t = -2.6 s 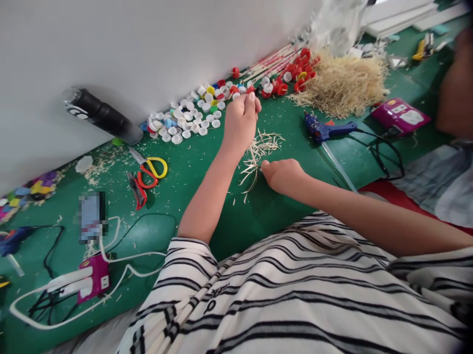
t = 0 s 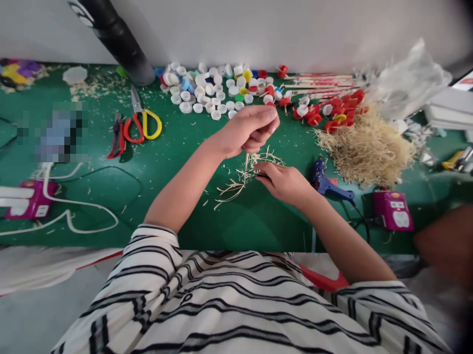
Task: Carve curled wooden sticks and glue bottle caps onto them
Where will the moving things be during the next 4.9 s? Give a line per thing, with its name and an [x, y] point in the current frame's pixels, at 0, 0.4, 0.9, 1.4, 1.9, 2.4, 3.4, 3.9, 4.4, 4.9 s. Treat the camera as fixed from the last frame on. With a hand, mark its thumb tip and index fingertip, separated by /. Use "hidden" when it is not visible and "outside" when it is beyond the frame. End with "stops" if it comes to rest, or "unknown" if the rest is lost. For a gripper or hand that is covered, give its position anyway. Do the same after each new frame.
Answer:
thin wooden stick: [247, 155] [254, 133] [263, 125] [260, 120] [265, 117] [267, 121] [262, 102] [275, 109] [262, 101] [237, 94]
small dark carving knife: [259, 174] [260, 162] [262, 161] [264, 159] [262, 164] [268, 163] [280, 162] [281, 169] [275, 174] [224, 216]
left hand: [284, 106]/[268, 131] [299, 62]/[278, 99] [302, 76]/[285, 102] [292, 71]/[277, 101] [291, 84]/[276, 121] [293, 92]/[277, 126] [299, 55]/[279, 101] [307, 62]/[293, 111] [302, 36]/[280, 95] outside/[242, 58]
right hand: [258, 177]/[253, 172] [259, 160]/[254, 161] [265, 153]/[260, 157] [262, 157]/[257, 159] [263, 161]/[255, 161] [266, 164]/[257, 163] [273, 160]/[271, 157] [268, 165]/[263, 156] [272, 171]/[259, 168] [224, 215]/[216, 205]

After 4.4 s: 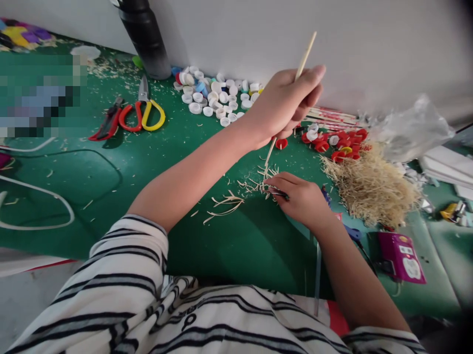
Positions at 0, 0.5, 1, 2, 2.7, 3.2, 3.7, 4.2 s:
thin wooden stick: [287, 106] [265, 89] [227, 70] [239, 90] [280, 145] [279, 147] stops
small dark carving knife: [279, 193] [215, 234] [238, 185] [263, 196] [278, 199] [269, 197] stops
bunch of long curled wood shavings: [225, 206] [229, 200] [254, 170] [261, 180] stops
left hand: [349, 42]/[310, 103] outside/[288, 38] [225, 13]/outside outside/[274, 17] [319, 114]/[288, 154] [320, 121]/[285, 157] [315, 120]/[283, 154] [313, 118]/[282, 154]
right hand: [276, 189]/[263, 183] [215, 232]/[206, 218] [240, 183]/[235, 179] [258, 193]/[254, 186] [272, 199]/[265, 194] [272, 193]/[264, 190] [274, 190]/[267, 189] [273, 196]/[265, 193]

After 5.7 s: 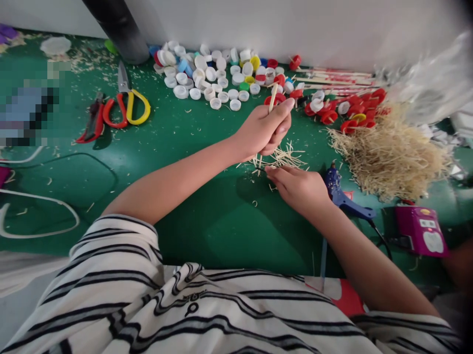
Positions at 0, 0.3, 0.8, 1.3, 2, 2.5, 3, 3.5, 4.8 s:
thin wooden stick: [267, 125] [268, 130] [266, 129] [273, 130] [273, 139] [266, 135] [267, 134] [264, 132] [264, 127]
small dark carving knife: [272, 171] [273, 175] [289, 174] [297, 251] [190, 267] [179, 266] [235, 239] [297, 210] [296, 170]
left hand: [308, 80]/[278, 128] [309, 83]/[281, 132] [305, 83]/[277, 131] [310, 104]/[301, 151] [317, 122]/[293, 165] [290, 129]/[273, 153] [291, 109]/[277, 147] [297, 88]/[276, 137] [305, 69]/[276, 131]
right hand: [273, 175]/[265, 170] [276, 180]/[267, 174] [285, 172]/[278, 169] [286, 250]/[282, 242] [202, 270]/[192, 264] [190, 278]/[180, 280] [198, 289]/[197, 290] [287, 211]/[280, 193] [291, 173]/[284, 166]

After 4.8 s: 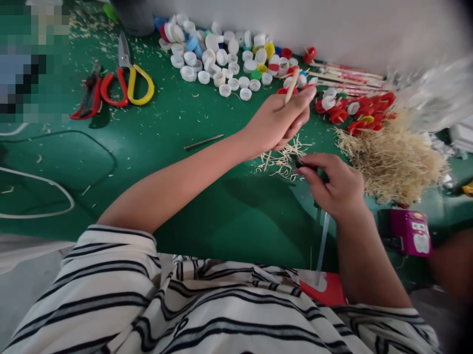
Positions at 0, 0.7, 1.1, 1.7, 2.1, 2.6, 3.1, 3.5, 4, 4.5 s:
thin wooden stick: [281, 118] [286, 124] [284, 129] [289, 136] [292, 133] [296, 138] [291, 140] [294, 131] [292, 141] [285, 137]
small dark carving knife: [305, 166] [272, 174] [270, 178] [276, 180] [273, 178] [277, 183] [284, 188] [281, 173] [288, 175] [281, 171]
left hand: [336, 56]/[293, 123] [340, 89]/[294, 138] [325, 111]/[293, 143] [315, 119]/[292, 150] [320, 118]/[295, 147] [324, 125]/[296, 155] [326, 122]/[296, 153] [347, 103]/[299, 147] [359, 67]/[311, 155] [324, 106]/[311, 112]
right hand: [300, 169]/[293, 161] [275, 175]/[270, 174] [276, 180]/[271, 181] [281, 184]/[279, 186] [278, 179]/[272, 180] [283, 187]/[282, 191] [289, 190]/[286, 195] [285, 173]/[278, 174] [284, 173]/[280, 174] [280, 170]/[276, 170]

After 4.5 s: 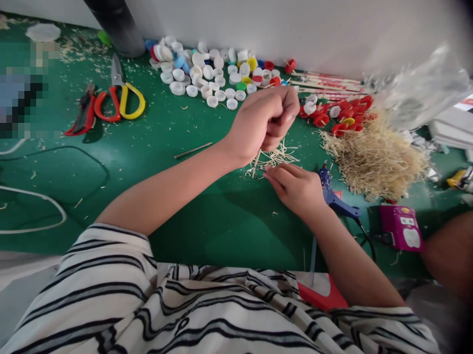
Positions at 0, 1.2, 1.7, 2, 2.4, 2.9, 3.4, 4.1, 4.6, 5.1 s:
left hand: [293, 114]/[281, 120] [328, 109]/[302, 137] [320, 122]/[314, 134] [328, 146]/[324, 143] [323, 156]/[322, 142] [360, 85]/[310, 142] [332, 125]/[316, 150] [325, 154]/[318, 148] [314, 134]/[320, 144] [321, 122]/[307, 137]

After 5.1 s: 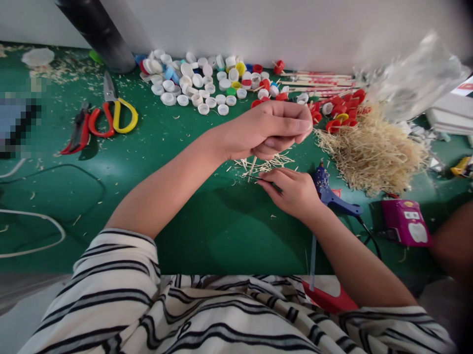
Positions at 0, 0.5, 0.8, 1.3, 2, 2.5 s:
left hand: [308, 124]/[295, 140] [312, 132]/[299, 143] [301, 138]/[303, 144] [301, 147]/[302, 146] [306, 118]/[290, 132] [316, 41]/[298, 136]

